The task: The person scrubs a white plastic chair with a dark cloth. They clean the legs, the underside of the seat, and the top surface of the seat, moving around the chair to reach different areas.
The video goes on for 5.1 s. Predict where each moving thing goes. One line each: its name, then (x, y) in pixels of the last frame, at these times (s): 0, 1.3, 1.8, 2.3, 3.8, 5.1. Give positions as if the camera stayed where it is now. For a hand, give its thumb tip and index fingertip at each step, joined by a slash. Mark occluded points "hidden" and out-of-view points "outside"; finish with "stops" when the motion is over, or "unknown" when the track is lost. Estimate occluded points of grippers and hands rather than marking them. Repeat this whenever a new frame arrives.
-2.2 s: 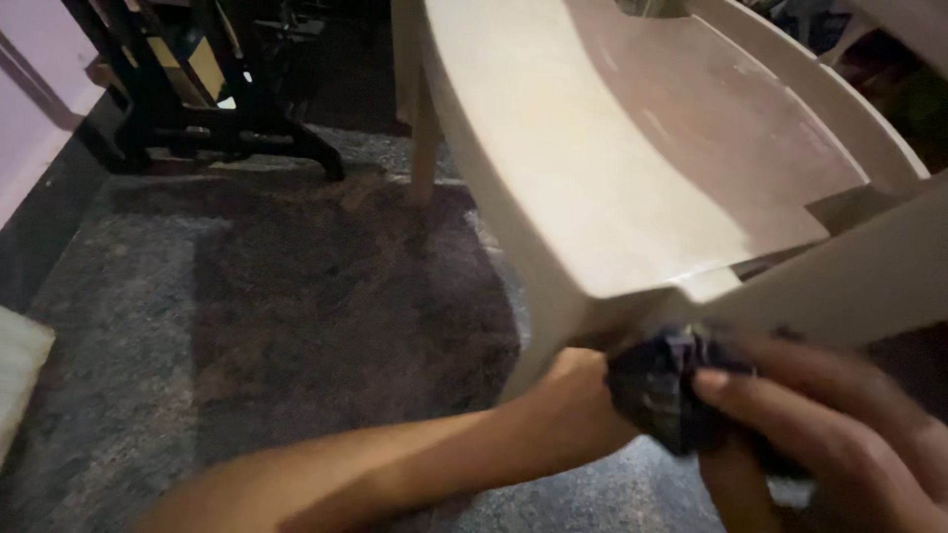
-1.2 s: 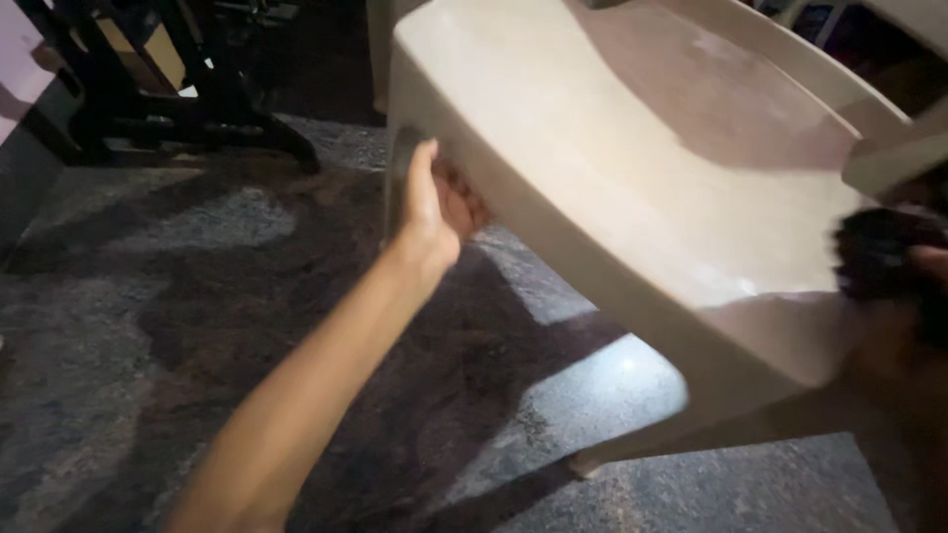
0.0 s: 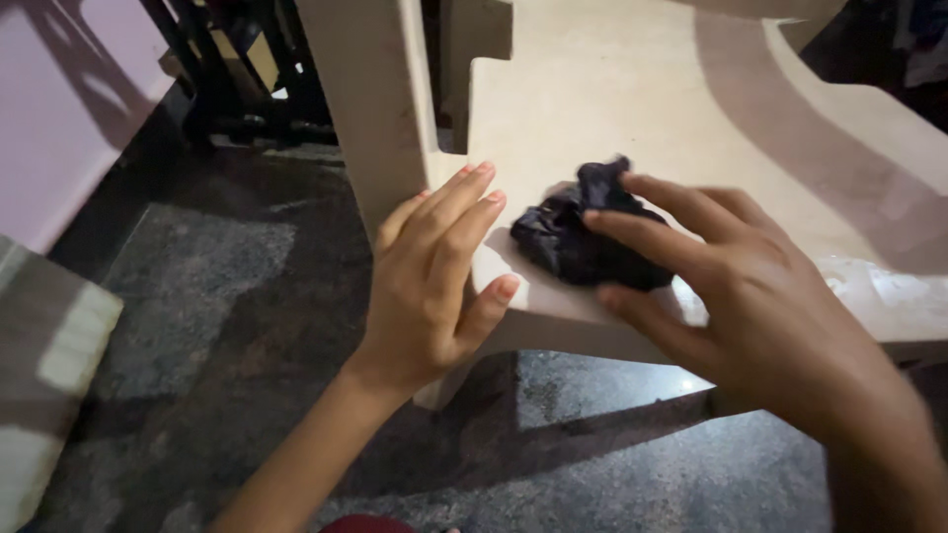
dark cloth: (590, 237) (775, 215) (518, 269) (523, 293) (449, 354) (601, 333)
left hand: (513, 276)/(498, 200) (458, 252)/(380, 184) (392, 227)/(408, 219) (400, 231)/(412, 233) (398, 266)/(427, 269) (553, 386)/(566, 280)
right hand: (610, 300)/(593, 222) (764, 232)/(766, 210) (491, 351)/(464, 334) (503, 360)/(486, 356) (488, 410)/(467, 400) (616, 385)/(606, 388)

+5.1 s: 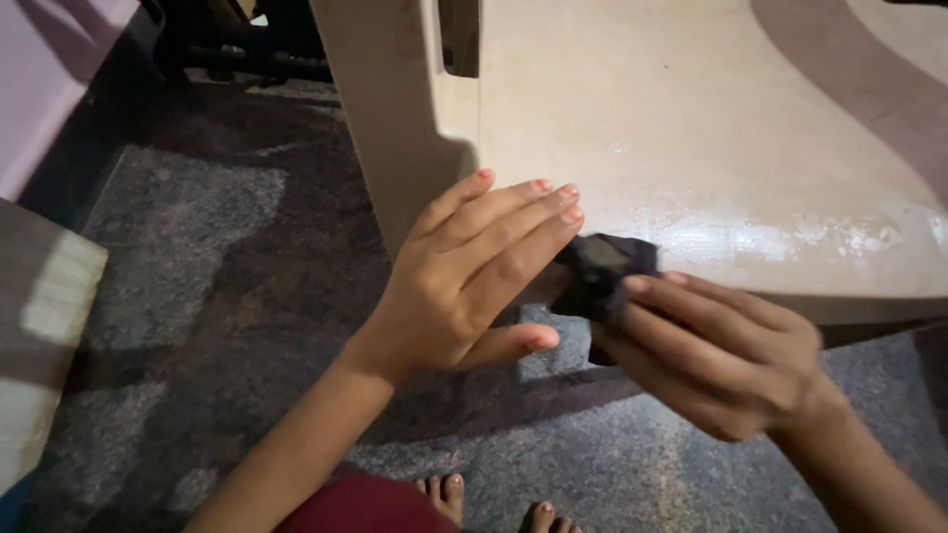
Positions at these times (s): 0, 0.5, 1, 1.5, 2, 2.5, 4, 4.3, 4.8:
dark cloth: (607, 281) (912, 231) (687, 146) (706, 187) (725, 226) outside outside outside (729, 32)
left hand: (562, 344)/(578, 221) (564, 334)/(579, 233) (554, 334)/(565, 238) (565, 335)/(577, 245) (563, 321)/(571, 228) (568, 308)/(573, 227) (608, 265)/(592, 182) (605, 261)/(584, 180) (597, 253)/(577, 170)
right hand: (622, 337)/(611, 340) (903, 241)/(887, 217) (724, 173)/(693, 159) unknown

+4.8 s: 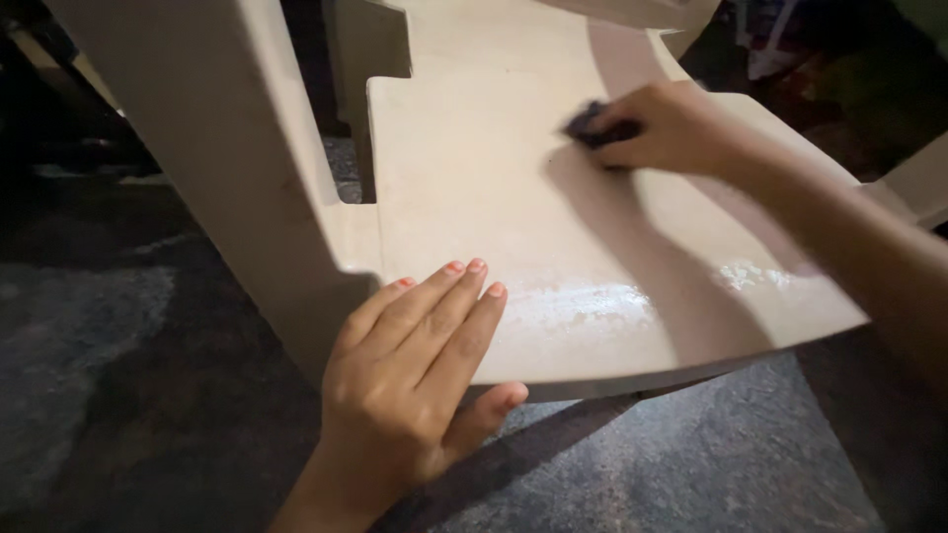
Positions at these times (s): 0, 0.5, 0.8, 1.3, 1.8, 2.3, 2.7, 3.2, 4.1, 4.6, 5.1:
dark cloth: (597, 127) (553, 96) (772, 157) (397, 120) (814, 194) (551, 291) (837, 269) (415, 74) (392, 114) (730, 154) (465, 159)
left hand: (528, 382)/(494, 294) (524, 392)/(491, 302) (526, 407)/(495, 310) (515, 410)/(483, 308) (525, 410)/(498, 302) (503, 473)/(416, 314) (530, 429)/(499, 283) (533, 432)/(492, 296) (533, 422)/(502, 317) (530, 426)/(500, 313) (528, 427)/(494, 314)
right hand: (602, 161)/(599, 130) (569, 122)/(572, 105) (769, 184)/(783, 165) (432, 152)/(413, 118) (805, 228)/(805, 209) (595, 372)/(574, 317) (826, 308)/(827, 269) (441, 93)/(418, 76) (434, 139)/(402, 115) (742, 185)/(728, 159) (505, 183)/(484, 165)

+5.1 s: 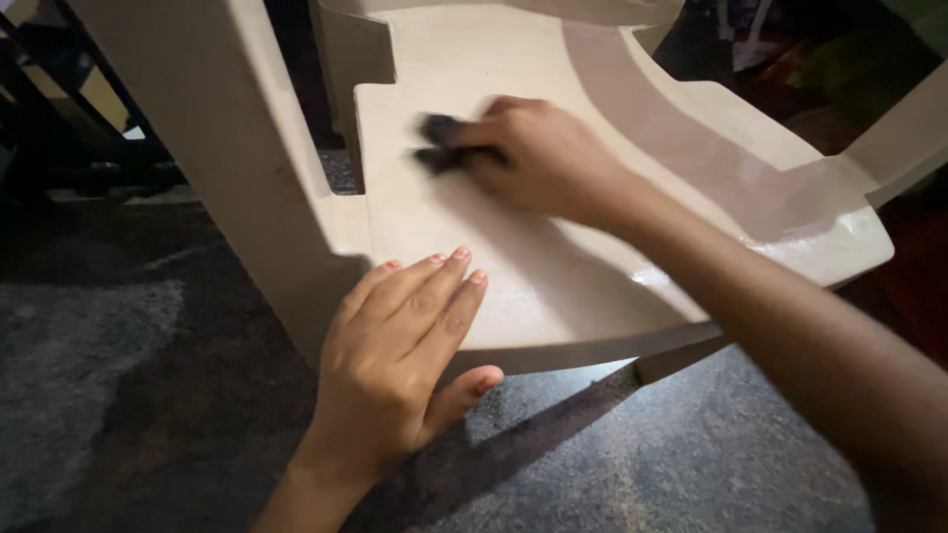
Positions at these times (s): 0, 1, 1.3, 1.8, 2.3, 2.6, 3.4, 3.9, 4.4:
dark cloth: (447, 144) (614, 290) (871, 241) (398, 153) (757, 146) (501, 235) (711, 237) (564, 158) (795, 211)
left hand: (507, 370)/(476, 277) (507, 425)/(465, 267) (514, 413)/(479, 260) (509, 416)/(460, 270) (526, 402)/(485, 257) (523, 410)/(473, 258) (514, 403)/(475, 256) (503, 393)/(460, 249) (512, 395)/(477, 261)
right hand: (486, 164)/(466, 149) (659, 345)/(641, 319) (853, 273)/(856, 261) (445, 172)/(413, 151) (771, 174)/(754, 153) (554, 293)/(526, 259) (729, 291)/(722, 259) (576, 193)/(573, 169) (802, 264)/(788, 231)

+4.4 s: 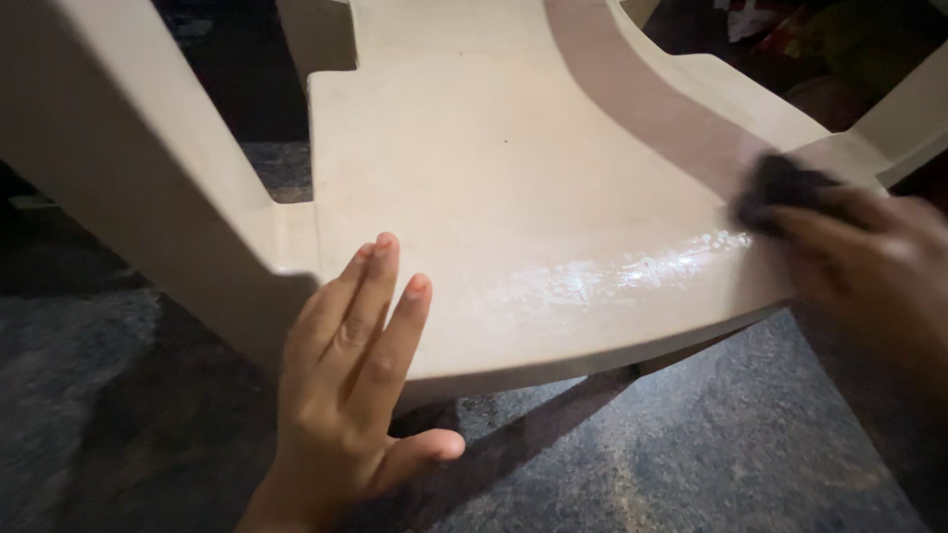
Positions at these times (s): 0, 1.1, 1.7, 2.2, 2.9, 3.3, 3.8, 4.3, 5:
dark cloth: (785, 197) (576, 126) (743, 149) (453, 282) (713, 244) (401, 94) (717, 102) (413, 208) (495, 367)
left hand: (460, 440)/(423, 282) (454, 447)/(418, 291) (472, 454)/(439, 294) (459, 466)/(396, 296) (471, 441)/(410, 280) (464, 446)/(395, 287) (458, 437)/(404, 280) (444, 445)/(382, 288) outside/(377, 279)
right hand: (793, 255)/(778, 219) (599, 156)/(599, 156) (737, 192)/(716, 160) (502, 357)/(474, 314) (731, 308)/(711, 265) (431, 113)/(416, 100) (735, 122)/(734, 116) (491, 252)/(454, 231) (515, 446)/(489, 425)

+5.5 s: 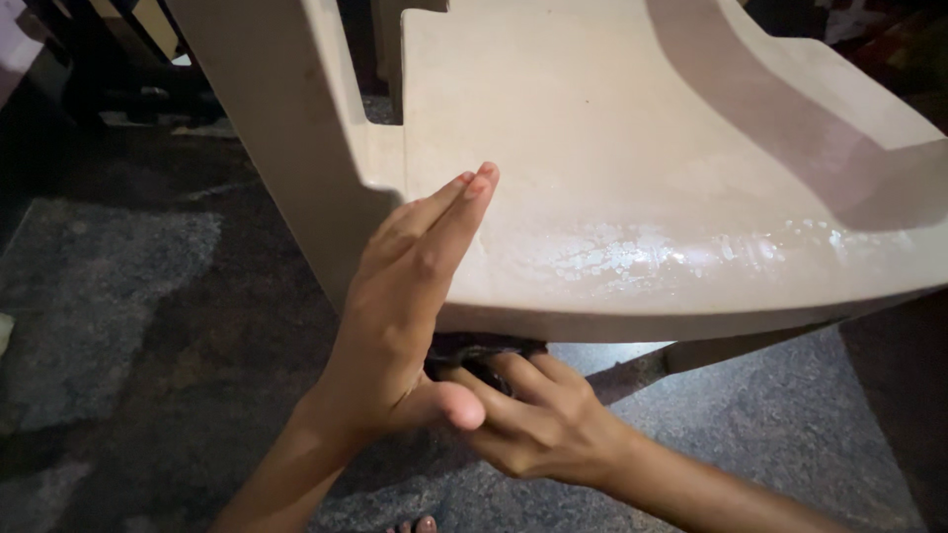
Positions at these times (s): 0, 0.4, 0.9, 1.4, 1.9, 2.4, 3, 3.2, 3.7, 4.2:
dark cloth: (481, 360) (461, 355) (461, 362) (445, 435) (601, 356) (923, 269) (482, 352) (448, 364) (408, 434) (637, 315)
left hand: (476, 412)/(476, 186) (510, 401)/(494, 192) (509, 415)/(497, 201) (515, 417)/(497, 204) (504, 423)/(490, 212) (513, 420)/(494, 217) (496, 428)/(487, 205) (499, 418)/(482, 207) (513, 411)/(494, 207) (509, 421)/(490, 212)
right hand: (471, 418)/(469, 409) (458, 430)/(422, 410) (459, 429)/(437, 411) (473, 458)/(442, 440) (621, 387)/(617, 388) (872, 322)/(884, 311) (478, 410)/(469, 403) (434, 422)/(412, 413) (430, 448)/(412, 434) (654, 364)/(648, 364)

